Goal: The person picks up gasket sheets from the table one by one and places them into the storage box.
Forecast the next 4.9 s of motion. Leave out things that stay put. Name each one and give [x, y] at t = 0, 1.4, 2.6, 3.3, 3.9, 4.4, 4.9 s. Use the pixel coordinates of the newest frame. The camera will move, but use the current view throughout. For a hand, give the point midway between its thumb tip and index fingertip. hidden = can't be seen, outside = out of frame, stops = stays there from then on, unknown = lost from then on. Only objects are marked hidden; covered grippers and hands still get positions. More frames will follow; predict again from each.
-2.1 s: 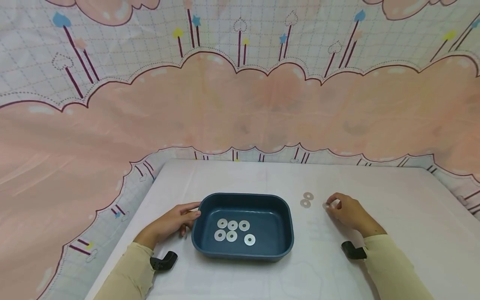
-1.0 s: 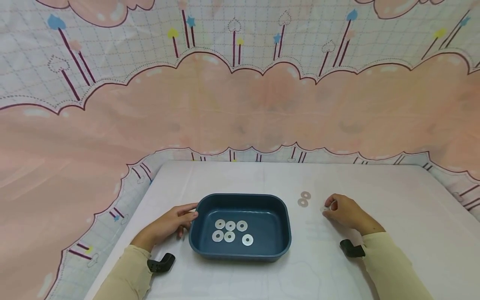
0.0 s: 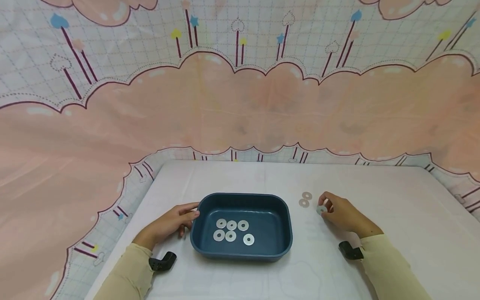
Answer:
silver metal washer: [321, 210] [299, 202] [254, 213] [253, 222] stops
right hand: [315, 211] [293, 204] [248, 214] [246, 221] [247, 219] [252, 212] [277, 200]

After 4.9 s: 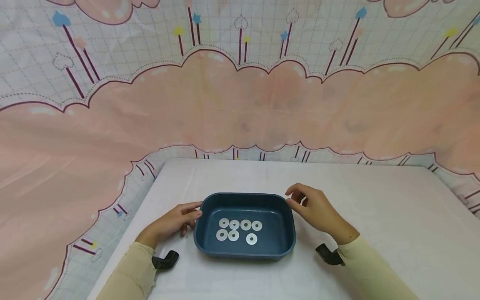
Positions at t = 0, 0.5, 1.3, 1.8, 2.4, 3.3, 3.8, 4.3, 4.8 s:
right hand: [281, 200] [294, 199] [299, 204] [300, 205] [300, 208] [301, 211] [300, 211] [301, 211] [297, 205]

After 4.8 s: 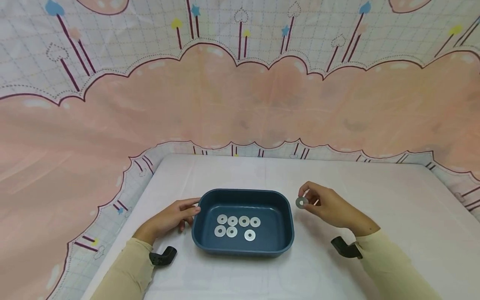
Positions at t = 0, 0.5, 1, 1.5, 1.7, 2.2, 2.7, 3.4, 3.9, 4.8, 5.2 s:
silver metal washer: [301, 203] [282, 207] [260, 217] [254, 226] [256, 229] [259, 232] stops
right hand: [296, 203] [275, 207] [253, 217] [248, 225] [250, 227] [252, 229] [251, 224] [294, 192] [301, 192] stops

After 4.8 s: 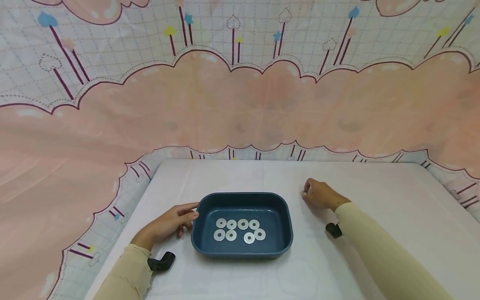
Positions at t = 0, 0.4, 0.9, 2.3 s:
silver metal washer: [305, 193] [305, 195] [306, 202] [245, 220]
right hand: [299, 195] [300, 197] [300, 201] [242, 220]

